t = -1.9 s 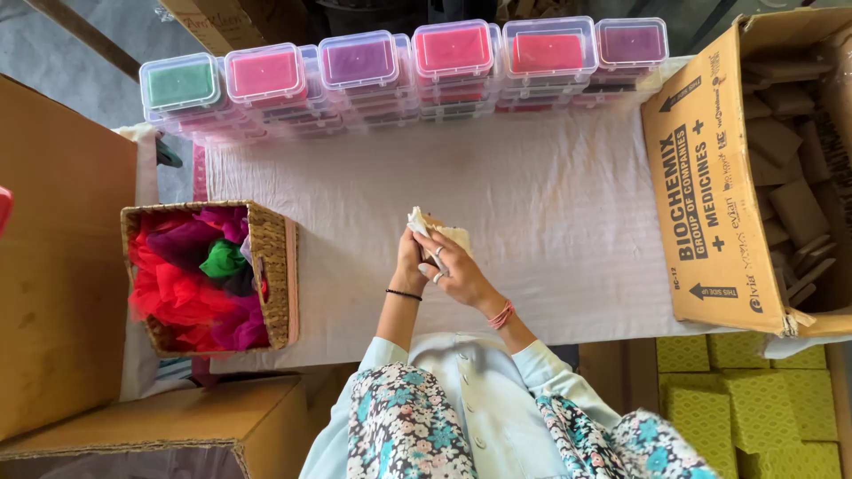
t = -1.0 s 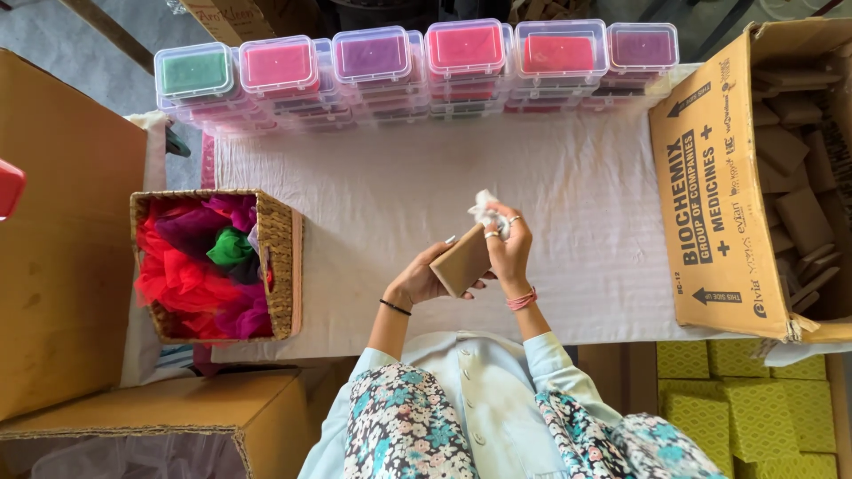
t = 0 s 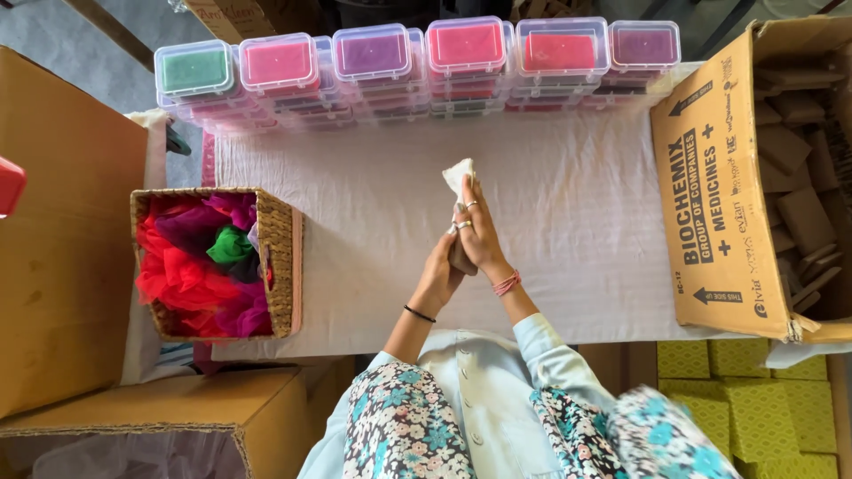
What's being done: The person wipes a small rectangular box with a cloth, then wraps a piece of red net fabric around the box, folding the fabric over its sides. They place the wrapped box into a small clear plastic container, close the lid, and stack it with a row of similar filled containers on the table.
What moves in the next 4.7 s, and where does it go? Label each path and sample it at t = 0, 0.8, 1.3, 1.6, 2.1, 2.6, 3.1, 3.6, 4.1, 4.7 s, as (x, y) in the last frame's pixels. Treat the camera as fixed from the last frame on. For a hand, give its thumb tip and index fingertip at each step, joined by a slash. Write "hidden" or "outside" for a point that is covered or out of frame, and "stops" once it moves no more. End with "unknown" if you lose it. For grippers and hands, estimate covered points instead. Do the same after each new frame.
small tan rectangular box: (461, 255) (464, 239) (459, 216) (421, 221) (410, 216) (433, 226) (424, 231) (434, 221) (435, 227) (440, 231)
white wiping cloth: (459, 180) (456, 200) (481, 186) (445, 220) (434, 228) (456, 260) (456, 207) (454, 246) (453, 251) (460, 225)
left hand: (450, 233)/(470, 232) (451, 224)/(481, 232) (440, 222)/(443, 215) (421, 221)/(438, 216) (414, 219)/(416, 210) (398, 215)/(441, 204) (393, 214)/(418, 198) (407, 210)/(433, 199) (404, 211)/(429, 198) (435, 216)/(437, 194)
right hand: (455, 212)/(463, 176) (468, 180)/(464, 198) (502, 178)/(488, 191) (456, 221)/(457, 220) (436, 243)/(436, 214) (466, 218)/(452, 220) (461, 225)/(471, 198) (418, 266)/(413, 226) (458, 275)/(425, 252) (460, 238)/(460, 206)

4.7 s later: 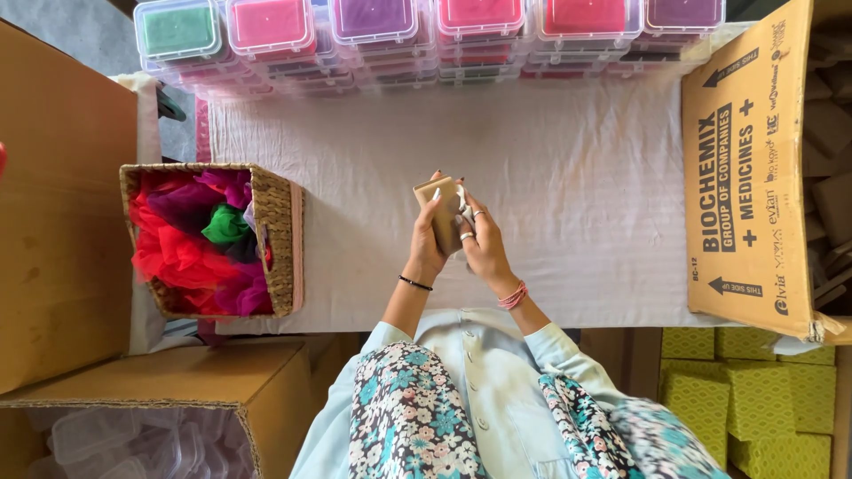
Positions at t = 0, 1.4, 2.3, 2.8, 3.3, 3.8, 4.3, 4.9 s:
small tan rectangular box: (442, 213) (477, 230) (459, 213) (457, 229) (432, 204) (433, 213) (445, 222) (447, 196)
white wiping cloth: (463, 208) (486, 199) (451, 196) (471, 224) (456, 213) (459, 217) (469, 195) (513, 239)
left hand: (437, 197)/(440, 173) (477, 260)/(467, 184) (471, 224)/(470, 202) (454, 222)/(478, 223) (430, 202)/(467, 211) (412, 204)/(453, 212) (440, 230)/(457, 200) (461, 217)/(430, 156)
right hand: (464, 221)/(464, 187) (485, 190)/(475, 184) (479, 199)/(463, 181) (458, 247)/(462, 193) (465, 231)/(466, 204) (476, 236)/(465, 212) (475, 222)/(459, 200) (531, 234)/(513, 216)

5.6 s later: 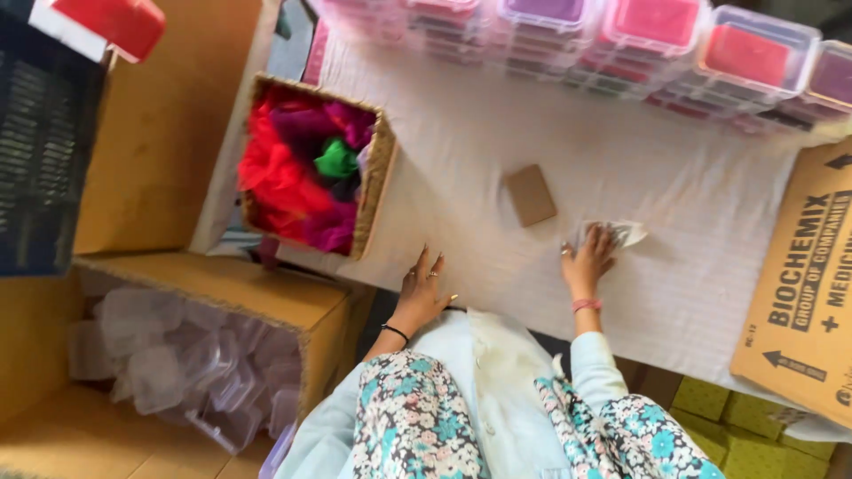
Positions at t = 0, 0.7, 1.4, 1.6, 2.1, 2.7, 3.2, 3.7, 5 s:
white wiping cloth: (614, 236) (604, 259) stops
red net fabric piece: hidden hidden hidden hidden (257, 162) (415, 235) (534, 276) (533, 264) (516, 264)
left hand: (452, 298)/(440, 255) (329, 246)/(310, 216) (351, 244)/(321, 231) (333, 238)/(304, 228) (271, 168)/(258, 164) (474, 279)/(476, 269) (515, 288)/(503, 268) (510, 250)/(528, 248) (466, 226)/(466, 226)
right hand: (566, 242)/(594, 219) (447, 273)/(452, 254) (517, 297)/(514, 287) (551, 277)/(535, 274) (553, 280)/(539, 276) (550, 281)/(541, 276) (542, 289)/(540, 278) (552, 287)/(539, 286) (579, 242)/(579, 243)

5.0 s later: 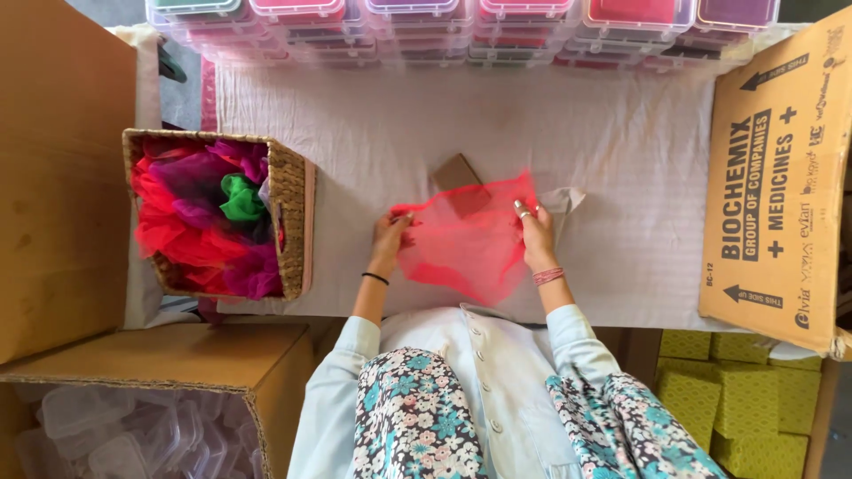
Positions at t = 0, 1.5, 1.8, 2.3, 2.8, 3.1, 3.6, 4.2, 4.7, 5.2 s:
small tan rectangular box: (462, 184) (462, 184) (456, 182) (466, 198) (471, 192) (468, 199) (535, 174) (500, 194) (511, 192) (529, 145)
red net fabric piece: (465, 239) (433, 192) (407, 185) (423, 160) (413, 188) (432, 232) (443, 237) (439, 236) (451, 244) (460, 173)
left hand: (409, 213)/(410, 212) (369, 165)/(380, 159) (359, 189)/(363, 193) (357, 183)/(358, 187) (372, 162)/(369, 165) (402, 188)/(401, 189) (406, 162)/(406, 165) (434, 188)/(433, 188) (444, 218)/(447, 205) (400, 131)/(375, 104)
right hand: (519, 203)/(519, 205) (483, 189)/(503, 178) (447, 203)/(478, 167) (463, 216)/(492, 181) (492, 214)/(467, 189) (486, 213)/(461, 202) (541, 192)/(528, 180) (507, 207)/(498, 197) (528, 214)/(500, 192) (529, 168)/(523, 150)

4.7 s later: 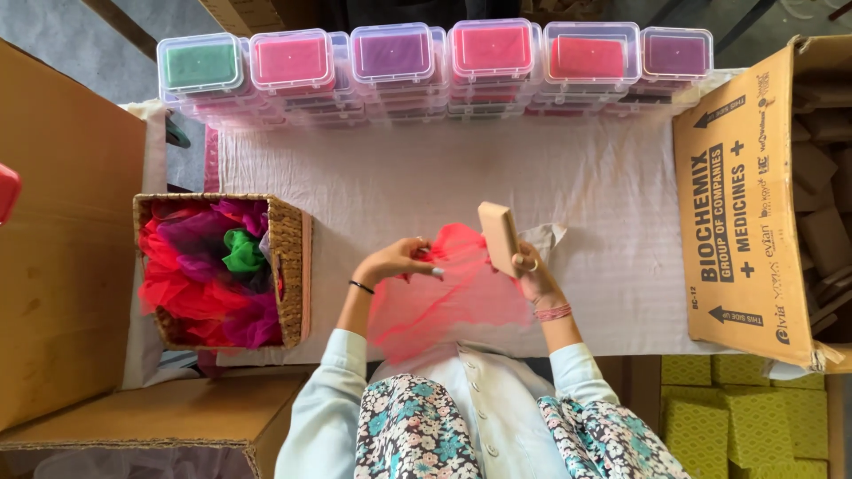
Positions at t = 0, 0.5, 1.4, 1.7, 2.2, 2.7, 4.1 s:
small tan rectangular box: (499, 238) (513, 191) (518, 171) (536, 173) (502, 234) (567, 207) (518, 255)
red net fabric piece: (446, 293) (451, 222) (477, 233) (470, 242) (451, 274) (452, 249) (441, 240)
left hand: (437, 268)/(440, 254) (391, 186)/(366, 164) (427, 241)/(457, 222) (449, 245)/(442, 209) (405, 250)/(400, 236) (375, 208)/(400, 199) (453, 187)/(446, 182)
right hand: (516, 260)/(489, 238) (514, 215)/(508, 197) (509, 185)/(506, 182) (530, 185)/(524, 186) (508, 243)/(494, 239) (567, 244)/(547, 188) (511, 277)/(520, 252)

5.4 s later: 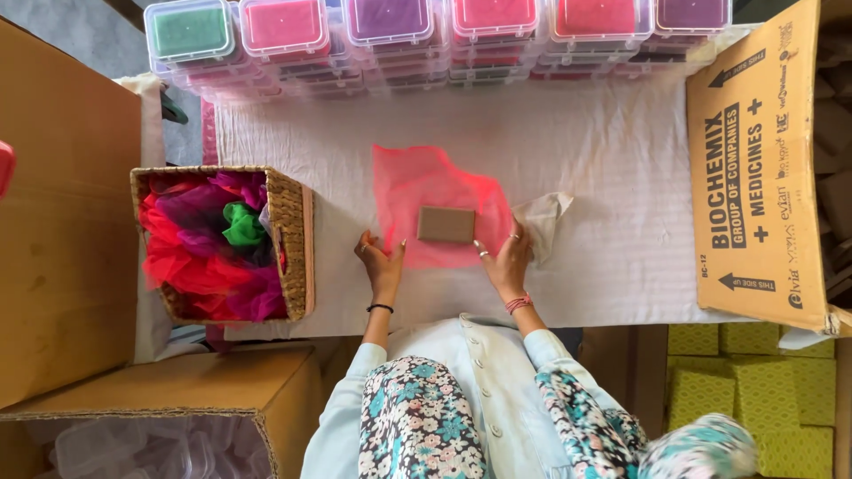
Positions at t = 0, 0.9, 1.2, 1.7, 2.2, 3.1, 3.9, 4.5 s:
red net fabric piece: (439, 206) (446, 223) (447, 223) (447, 220) stops
left hand: (403, 241)/(366, 229) (424, 251)/(419, 236) (437, 248)/(425, 228) (441, 245)/(427, 226) (439, 245)/(426, 225) (442, 267)/(424, 233) (442, 261)/(427, 230) (430, 250)/(439, 211)
right hand: (477, 243)/(512, 213) (484, 262)/(491, 251) (475, 261)/(486, 242) (477, 254)/(484, 240) (476, 256)/(482, 244) (472, 260)/(479, 225) stops

